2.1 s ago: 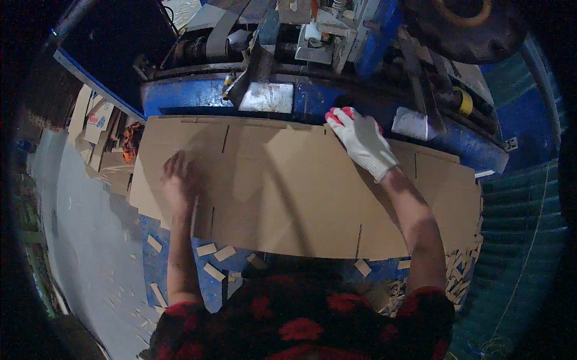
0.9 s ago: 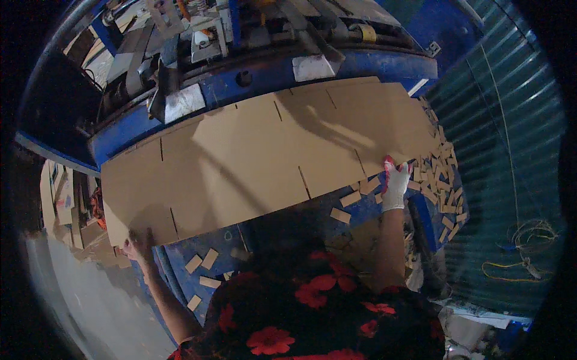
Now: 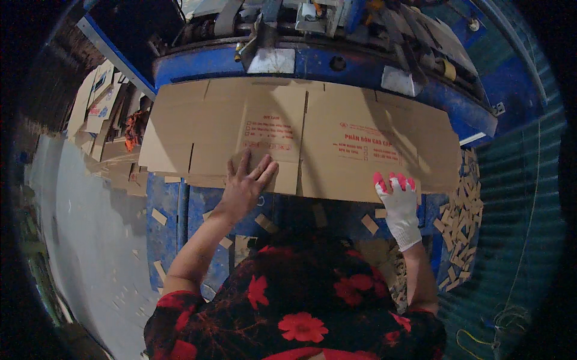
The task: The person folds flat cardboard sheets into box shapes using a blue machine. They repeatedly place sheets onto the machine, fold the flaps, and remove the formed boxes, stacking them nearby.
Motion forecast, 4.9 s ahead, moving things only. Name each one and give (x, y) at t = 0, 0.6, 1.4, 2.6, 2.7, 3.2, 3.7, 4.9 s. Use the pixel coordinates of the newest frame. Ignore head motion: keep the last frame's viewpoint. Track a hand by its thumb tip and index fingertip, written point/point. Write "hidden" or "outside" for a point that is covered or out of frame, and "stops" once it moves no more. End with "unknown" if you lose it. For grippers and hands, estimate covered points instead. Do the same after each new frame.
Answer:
brown cardboard box blank with red print: (325, 144) (339, 94) (332, 41) hidden hidden hidden hidden hidden
brown cardboard box blank with red print: (194, 130) (194, 130) (194, 130) (337, 144) (337, 142) (309, 138) (312, 125) hidden
brown cardboard box blank with red print: hidden hidden hidden (398, 105) (398, 105) (398, 105) (398, 105) (316, 186)
left hand: (256, 184)/(274, 163) (261, 118)/(273, 99) (279, 49)/(283, 32) (166, 154)/(147, 149) (165, 157)/(154, 142) (240, 176)/(254, 154) (244, 148)/(251, 133) (162, 179)/(146, 176)
right hand: (391, 199)/(379, 181) (391, 141)/(384, 124) (393, 68)/(384, 51) (450, 207)/(467, 210) (432, 202)/(451, 197) (357, 194)/(343, 184) (362, 176)/(351, 162) (418, 223)/(445, 232)

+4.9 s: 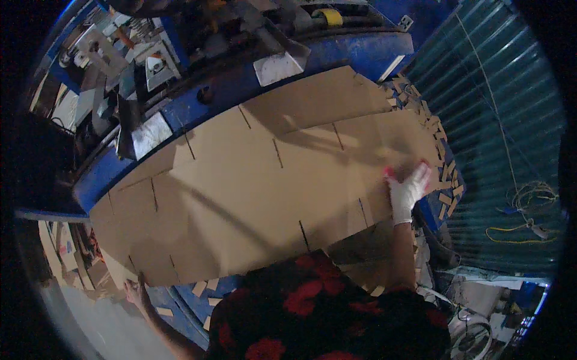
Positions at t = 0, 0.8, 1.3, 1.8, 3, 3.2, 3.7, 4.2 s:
brown cardboard box blank with red print: (266, 202) (244, 191) (240, 187) (221, 120) hidden hidden hidden hidden
brown cardboard box blank with red print: (279, 112) (279, 112) (279, 112) (279, 112) (253, 172) (256, 164) (252, 161) (251, 159)
left hand: (138, 275)/(125, 279) (190, 264)/(168, 244) (197, 256)/(197, 232) (165, 182)/(162, 162) (121, 260)/(113, 249) (122, 256)/(114, 246) (121, 252)/(114, 242) (118, 242)/(107, 245)
right hand: (390, 172)/(422, 164) (300, 225)/(283, 218) (302, 216)/(291, 210) (279, 138)/(263, 131) (392, 96)/(394, 99) (383, 128)/(387, 124) (381, 131)/(387, 119) (382, 136)/(388, 123)

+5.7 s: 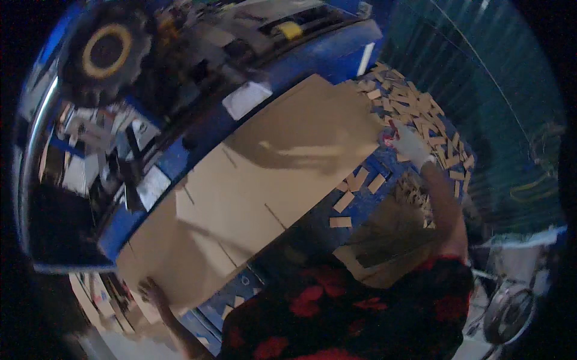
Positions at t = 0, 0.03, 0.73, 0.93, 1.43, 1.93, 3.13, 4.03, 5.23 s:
brown cardboard box blank with red print: (252, 184) (255, 185) (235, 207) (236, 218) (241, 216) (228, 200) hidden hidden hidden
brown cardboard box blank with red print: hidden hidden hidden (157, 272) (157, 272) (157, 272) (233, 211) (219, 224) (193, 150)
left hand: (156, 286)/(145, 275) (157, 285)/(146, 275) (175, 284)/(156, 288) (171, 313)/(170, 318) (216, 290)/(203, 273) (192, 272)/(184, 256) (162, 296)/(150, 299) (184, 294)/(166, 285) (167, 217)/(160, 199)
right hand: (394, 144)/(394, 127) (386, 143)/(388, 127) (337, 170)/(332, 161) (372, 156)/(366, 146) (327, 217)/(307, 205) (306, 195)/(286, 193) (326, 161)/(325, 129) (305, 239)/(288, 219) (261, 140)/(241, 139)

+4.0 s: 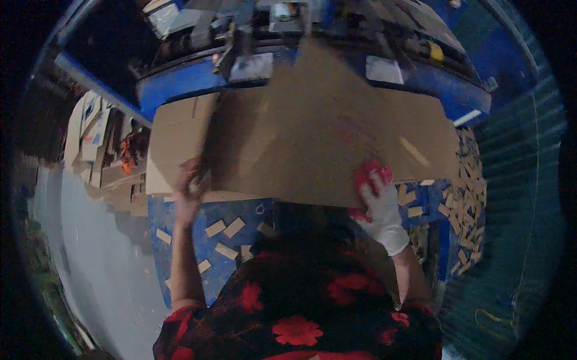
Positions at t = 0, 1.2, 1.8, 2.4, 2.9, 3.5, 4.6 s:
brown cardboard box blank with red print: (298, 144) (319, 70) hidden hidden hidden hidden hidden
brown cardboard box blank with red print: (176, 139) (176, 139) (176, 139) (321, 141) (314, 140) (296, 157) (322, 91)
left hand: (202, 184)/(193, 163) (247, 104)/(255, 85) (198, 128)/(193, 118) (158, 180)/(147, 186) (135, 180)/(135, 175) (218, 201)/(209, 177) (245, 125)/(253, 107)
right hand: (363, 208)/(369, 182) (377, 109)/(364, 95) (384, 109)/(389, 87) (448, 181)/(455, 187) (467, 166)/(471, 159) (370, 217)/(374, 187) (371, 135)/(358, 119)

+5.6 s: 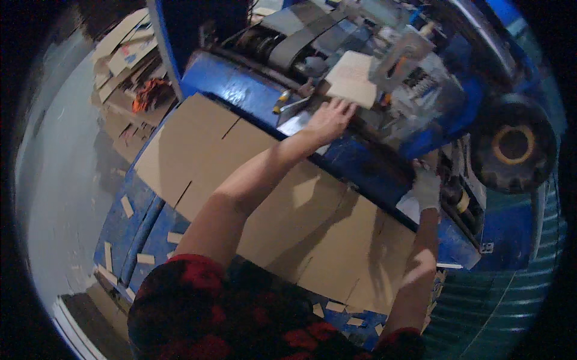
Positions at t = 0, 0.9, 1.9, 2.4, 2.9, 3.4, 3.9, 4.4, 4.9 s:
brown cardboard box blank with red print: (288, 220) (296, 236) (294, 232) (318, 235) (316, 234) (307, 231) (313, 249) (362, 218) (378, 180)
left hand: (338, 122)/(352, 106) (156, 167)/(140, 152) (218, 231)/(241, 223) (236, 217)/(246, 196) (245, 196)/(243, 165) (256, 199)/(250, 168) (236, 246)/(248, 212) (268, 203)/(286, 191) (294, 166)/(315, 153)
right hand: (420, 180)/(418, 164) (386, 331)/(389, 332) (317, 300)/(315, 285) (345, 291)/(350, 275) (375, 266)/(385, 262) (375, 264)/(389, 261) (332, 309)/(342, 289) (386, 269)/(388, 252) (394, 236)/(397, 216)

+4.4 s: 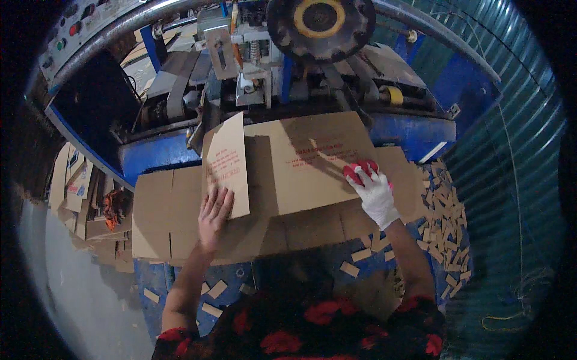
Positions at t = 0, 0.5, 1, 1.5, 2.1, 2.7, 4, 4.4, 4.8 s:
brown cardboard box blank with red print: (288, 166) (286, 133) (278, 99) (214, 65) hidden hidden hidden hidden hidden
brown cardboard box blank with red print: (279, 232) (279, 232) (279, 232) (279, 232) (279, 232) (279, 232) (281, 210) (277, 210) (285, 210)
left hand: (227, 210)/(229, 192) (227, 172)/(232, 153) (239, 120)/(236, 104) (216, 116)/(215, 103) (84, 46)/(77, 42) (66, 46)/(64, 39) (122, 236)/(108, 236) (139, 248)/(133, 239) (234, 260)/(243, 239)
right hand: (362, 191)/(349, 177) (350, 163)/(338, 146) (337, 121)/(332, 103) (343, 156)/(342, 142) (380, 216)/(387, 199) (371, 218)/(385, 203) (417, 219)/(428, 208) (408, 221)/(417, 207) (367, 249)/(352, 238)

